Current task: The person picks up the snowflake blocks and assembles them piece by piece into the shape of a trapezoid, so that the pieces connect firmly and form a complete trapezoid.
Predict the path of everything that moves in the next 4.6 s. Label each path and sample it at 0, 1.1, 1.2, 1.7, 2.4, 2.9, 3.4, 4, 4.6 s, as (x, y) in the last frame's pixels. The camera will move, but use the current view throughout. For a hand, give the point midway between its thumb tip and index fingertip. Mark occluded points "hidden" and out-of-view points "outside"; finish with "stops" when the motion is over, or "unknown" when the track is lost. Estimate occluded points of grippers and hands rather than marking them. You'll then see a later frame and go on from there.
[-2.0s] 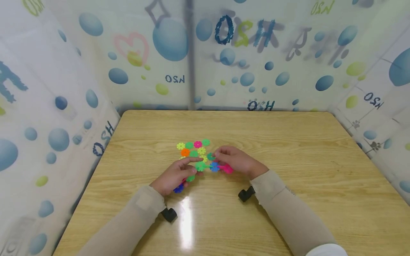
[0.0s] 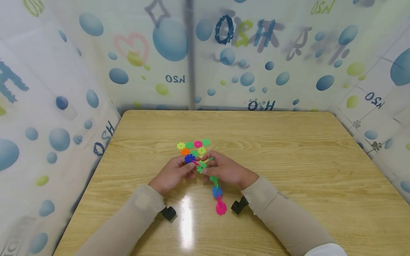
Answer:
multicolored snowflake block chain: (204, 170) (215, 163) (216, 163) (214, 164) (213, 166) stops
green snowflake block: hidden (184, 169) (184, 170) (186, 174) (191, 163) (191, 161) (193, 159) hidden hidden
yellow snowflake block: (185, 160) (185, 160) (185, 160) hidden hidden hidden hidden (180, 161) (181, 169)
left hand: (193, 164) (181, 169) (180, 170) (181, 174) (183, 164) (184, 161) (187, 162) (176, 158) (177, 167)
right hand: (199, 165) (208, 148) (207, 148) (206, 150) (201, 156) (200, 158) (199, 160) (200, 157) (201, 157)

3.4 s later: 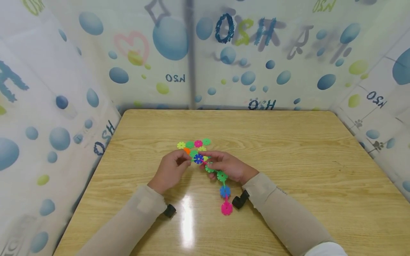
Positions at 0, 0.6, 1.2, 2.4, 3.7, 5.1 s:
multicolored snowflake block chain: (211, 169) (212, 167) (212, 167) (212, 167) (220, 157) (219, 157)
yellow snowflake block: hidden (180, 161) (181, 168) (188, 162) (198, 146) (198, 146)
yellow snowflake block: (203, 158) (203, 158) (203, 158) (203, 158) (203, 158) (195, 164)
left hand: (187, 162) (177, 157) (177, 167) (181, 159) (197, 167) (195, 171)
right hand: (199, 159) (200, 157) (201, 157) (200, 158) (212, 147) (211, 146)

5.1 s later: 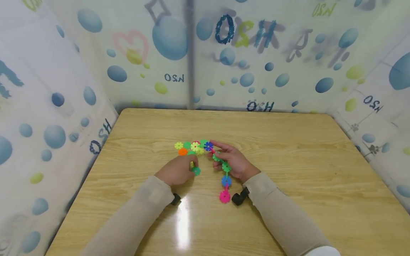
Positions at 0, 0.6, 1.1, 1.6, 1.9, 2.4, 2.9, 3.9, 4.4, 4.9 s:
dark green snowflake block: (196, 171) (187, 147) (187, 148) (187, 150) (187, 150) (188, 149) stops
yellow snowflake block: (192, 165) (191, 163) (191, 163) (191, 163) (191, 163) (191, 163) (192, 163) (182, 156) (180, 148) (181, 147)
left hand: (193, 171) (181, 150) (181, 149) (183, 152) (183, 152) (182, 150) (188, 163) (178, 154) (174, 146) (175, 146)

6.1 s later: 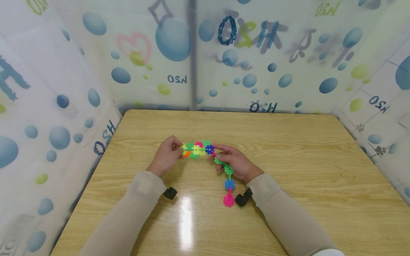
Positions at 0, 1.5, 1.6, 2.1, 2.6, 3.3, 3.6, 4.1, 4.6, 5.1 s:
yellow snowflake block: (196, 150) (197, 148) (197, 148) (197, 148) (198, 145) (200, 143) stops
left hand: (179, 147) (178, 145) (178, 145) (180, 145) (175, 146) (182, 159) (182, 160) (183, 161) (179, 159) (182, 155)

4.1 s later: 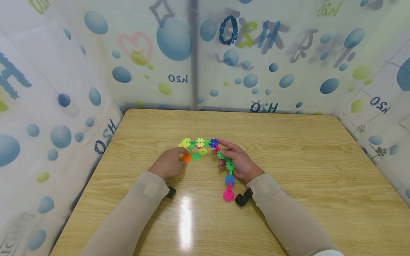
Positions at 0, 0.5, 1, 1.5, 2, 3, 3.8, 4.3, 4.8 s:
orange snowflake block: (186, 159) (185, 157) (186, 150) (189, 151) (190, 151) (186, 149) stops
left hand: (184, 160) (179, 159) (182, 154) (182, 154) (186, 147) stops

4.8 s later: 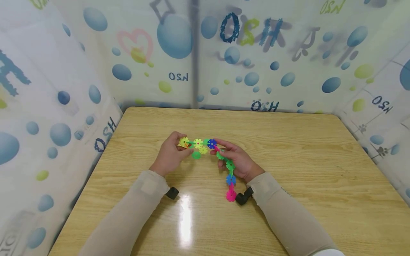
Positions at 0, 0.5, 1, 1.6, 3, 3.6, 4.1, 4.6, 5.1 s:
green snowflake block: (197, 155) (197, 155) (197, 155) (193, 167) (194, 151) stops
left hand: (187, 143) (187, 142) (179, 144) (191, 164) (187, 139) (187, 140) (188, 142) (187, 142) (184, 139)

